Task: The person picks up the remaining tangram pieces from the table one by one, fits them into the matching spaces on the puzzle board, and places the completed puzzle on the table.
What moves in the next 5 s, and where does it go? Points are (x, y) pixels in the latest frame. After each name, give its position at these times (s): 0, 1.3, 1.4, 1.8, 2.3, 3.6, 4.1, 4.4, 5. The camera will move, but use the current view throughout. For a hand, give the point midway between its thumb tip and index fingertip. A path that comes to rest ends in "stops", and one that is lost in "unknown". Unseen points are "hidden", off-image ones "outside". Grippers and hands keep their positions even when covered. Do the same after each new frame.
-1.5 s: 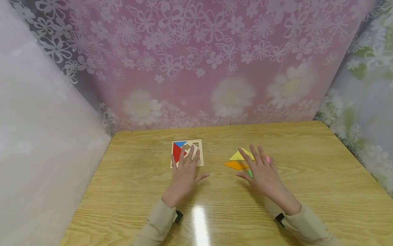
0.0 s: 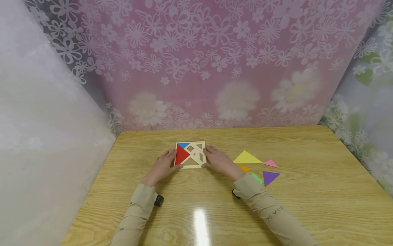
square wooden tangram board: (190, 154) (191, 157) (192, 157) (193, 159) (194, 160) (198, 166) (202, 168) (203, 170) (206, 172)

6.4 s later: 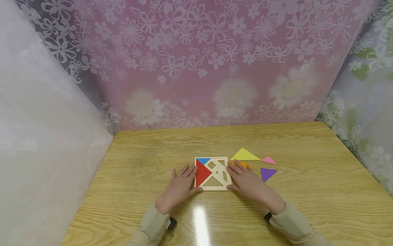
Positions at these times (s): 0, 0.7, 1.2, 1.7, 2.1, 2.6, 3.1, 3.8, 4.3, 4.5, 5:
square wooden tangram board: (212, 173) (217, 172) (219, 172) stops
orange parallelogram piece: (244, 166) (248, 166) stops
right hand: (231, 177) (235, 176) (237, 176) (240, 177) unknown

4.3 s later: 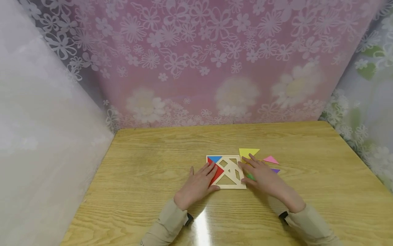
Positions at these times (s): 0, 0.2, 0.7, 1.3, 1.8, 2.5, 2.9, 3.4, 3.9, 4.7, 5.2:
large yellow triangle piece: (246, 153) (246, 153) (245, 156) (248, 157) (250, 158) (252, 155) (250, 157) (245, 161) (239, 167) (231, 175) (228, 178)
right hand: (244, 170) (246, 159) (246, 154) (249, 154) (252, 151) (256, 147) (254, 150) (249, 153) (243, 159) (233, 166) (230, 170)

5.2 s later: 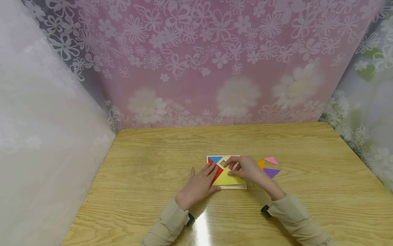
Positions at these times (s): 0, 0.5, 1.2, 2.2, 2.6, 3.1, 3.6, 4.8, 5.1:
orange parallelogram piece: (260, 165) (260, 165) (260, 165) (260, 165) (260, 165) (260, 165) (255, 167) (251, 161) (250, 161)
right hand: (231, 170) (230, 173) (230, 175) (232, 170) (236, 163) (253, 158) (258, 167) (255, 158) (253, 158)

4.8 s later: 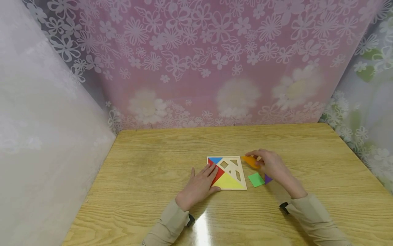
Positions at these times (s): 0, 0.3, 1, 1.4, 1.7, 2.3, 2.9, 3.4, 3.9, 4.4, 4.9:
orange parallelogram piece: (251, 162) (250, 162) (245, 165) (239, 169) (239, 172) (238, 175) stops
right hand: (255, 159) (253, 158) (246, 159) (240, 164) (239, 167) (238, 169) (244, 159) (253, 157) (256, 179) (258, 180) (257, 171)

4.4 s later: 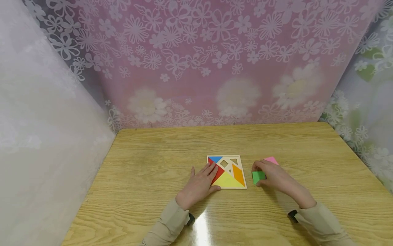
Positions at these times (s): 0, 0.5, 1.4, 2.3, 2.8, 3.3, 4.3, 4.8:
green square piece: (259, 178) (258, 172) (243, 163) (226, 162) stops
right hand: (258, 179) (257, 170) (246, 158) (229, 158) (228, 159) (226, 160) (254, 149) (271, 157)

